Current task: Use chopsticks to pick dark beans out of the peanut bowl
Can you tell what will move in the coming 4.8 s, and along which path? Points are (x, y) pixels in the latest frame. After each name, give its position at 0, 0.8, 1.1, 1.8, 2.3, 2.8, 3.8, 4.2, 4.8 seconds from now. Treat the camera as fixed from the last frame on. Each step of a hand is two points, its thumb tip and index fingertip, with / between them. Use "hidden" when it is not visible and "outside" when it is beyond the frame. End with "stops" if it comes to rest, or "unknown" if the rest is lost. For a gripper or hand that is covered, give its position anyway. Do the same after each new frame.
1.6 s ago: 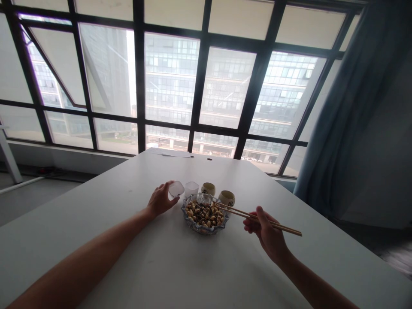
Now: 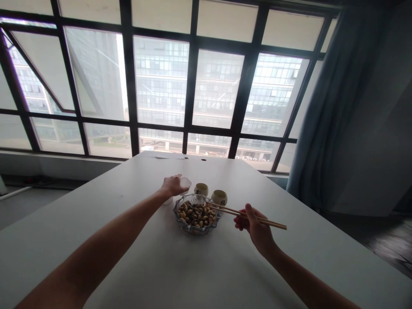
wooden chopsticks: (247, 215) (251, 213) (254, 212) (257, 210) (268, 207) (270, 209) (242, 205) (223, 190) (229, 208)
left hand: (188, 188)/(183, 176) (208, 196)/(200, 188) (207, 196)/(204, 183) (206, 195)/(200, 185) (222, 204)/(218, 191) (226, 212)/(226, 193) (179, 183)/(176, 178) (169, 184)/(168, 183) (170, 194)/(165, 185)
right hand: (246, 205)/(240, 213) (252, 201)/(245, 210) (254, 201)/(247, 209) (258, 198)/(250, 207) (270, 194)/(261, 203) (264, 199)/(259, 206) (239, 189)/(235, 207) (218, 180)/(217, 193) (220, 202)/(223, 215)

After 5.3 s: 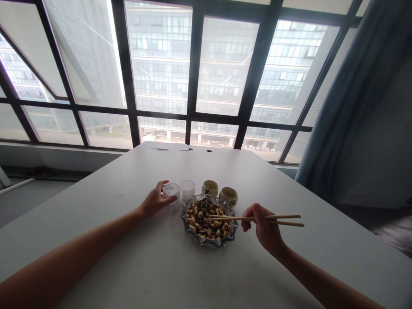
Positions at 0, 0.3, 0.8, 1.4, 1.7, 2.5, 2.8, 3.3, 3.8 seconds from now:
wooden chopsticks: (254, 219) (248, 225) (253, 213) (252, 211) (251, 211) (251, 212) (250, 211) (254, 210) (263, 236)
right hand: (255, 203)/(246, 220) (243, 212)/(240, 226) (256, 199)/(248, 210) (256, 198)/(248, 209) (256, 198)/(247, 208) (256, 199)/(247, 209) (257, 199)/(247, 209) (260, 197)/(250, 208) (254, 232)/(246, 228)

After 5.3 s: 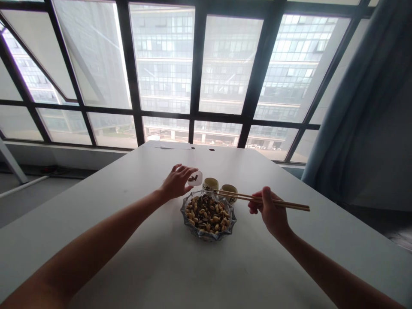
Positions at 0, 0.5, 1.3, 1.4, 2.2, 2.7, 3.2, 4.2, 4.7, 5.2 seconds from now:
wooden chopsticks: (263, 200) (228, 185) (242, 194) (236, 197) (232, 193) (235, 192) (235, 191) (230, 201) (243, 184) (244, 182)
dark bean: (216, 191) (192, 178) hidden hidden hidden hidden hidden hidden hidden hidden
left hand: (192, 185)/(198, 171) (195, 188)/(196, 171) (194, 184)/(190, 174) (189, 183)/(185, 175) (177, 188)/(170, 176) (179, 190)/(174, 178) stops
right hand: (265, 187)/(255, 197) (222, 177)/(221, 188) (231, 177)/(238, 197) (225, 182)/(232, 200) (221, 185)/(225, 199) (220, 188)/(230, 197) (221, 187)/(229, 198) (213, 199)/(223, 210) (232, 174)/(234, 187) (236, 171)/(237, 184)

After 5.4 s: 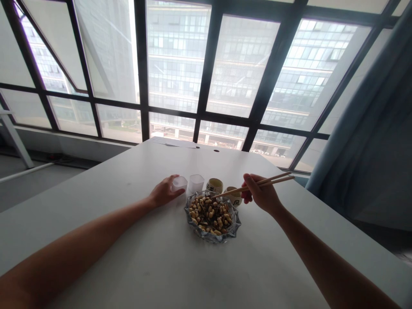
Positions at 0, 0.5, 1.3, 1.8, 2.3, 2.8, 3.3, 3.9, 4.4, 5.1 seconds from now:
wooden chopsticks: (253, 186) (251, 189) (254, 182) (254, 182) (254, 183) (254, 182) (256, 179) (208, 187) (214, 192) (235, 198)
dark bean: hidden hidden hidden hidden hidden hidden (211, 183) (180, 182) hidden hidden
right hand: (244, 175)/(244, 189) (237, 181)/(242, 195) (251, 166)/(250, 180) (251, 167)/(252, 180) (251, 167)/(252, 180) (250, 167)/(250, 180) (255, 164)/(250, 179) (194, 184)/(201, 191) (204, 188)/(208, 197) (223, 188)/(229, 205)

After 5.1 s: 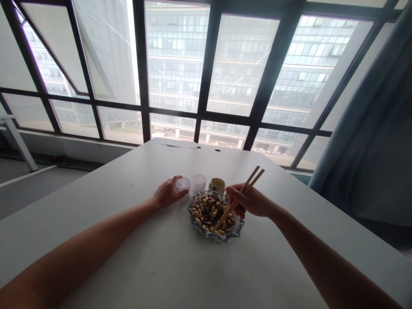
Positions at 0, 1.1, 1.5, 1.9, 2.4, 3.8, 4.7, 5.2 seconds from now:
wooden chopsticks: (239, 198) (242, 195) (240, 198) (242, 195) (256, 179) hidden (268, 172) (268, 172)
right hand: (226, 189)/(232, 205) (229, 185)/(236, 201) (226, 190)/(233, 205) (230, 186)/(235, 201) (252, 163)/(249, 179) unknown

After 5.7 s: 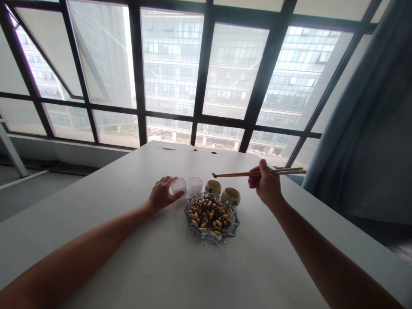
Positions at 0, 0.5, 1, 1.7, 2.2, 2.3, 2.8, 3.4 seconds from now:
wooden chopsticks: (260, 173) (262, 173) (266, 171) (235, 191) (249, 184) (251, 183) (239, 197) (237, 200)
dark bean: (214, 175) (215, 175) (218, 173) (208, 183) hidden hidden hidden hidden
left hand: (183, 191)/(178, 179) (185, 190)/(179, 176) (201, 187)/(198, 170) (203, 190)/(205, 173) (201, 187)/(199, 172) (200, 187)/(197, 173) (191, 185)/(187, 178) (184, 193)/(181, 179)
right hand: (262, 157)/(253, 172) (263, 156)/(253, 172) (267, 156)/(255, 171) (226, 185)/(227, 194) (244, 171)/(238, 187) (246, 169)/(242, 188) (230, 180)/(235, 199) (225, 191)/(234, 202)

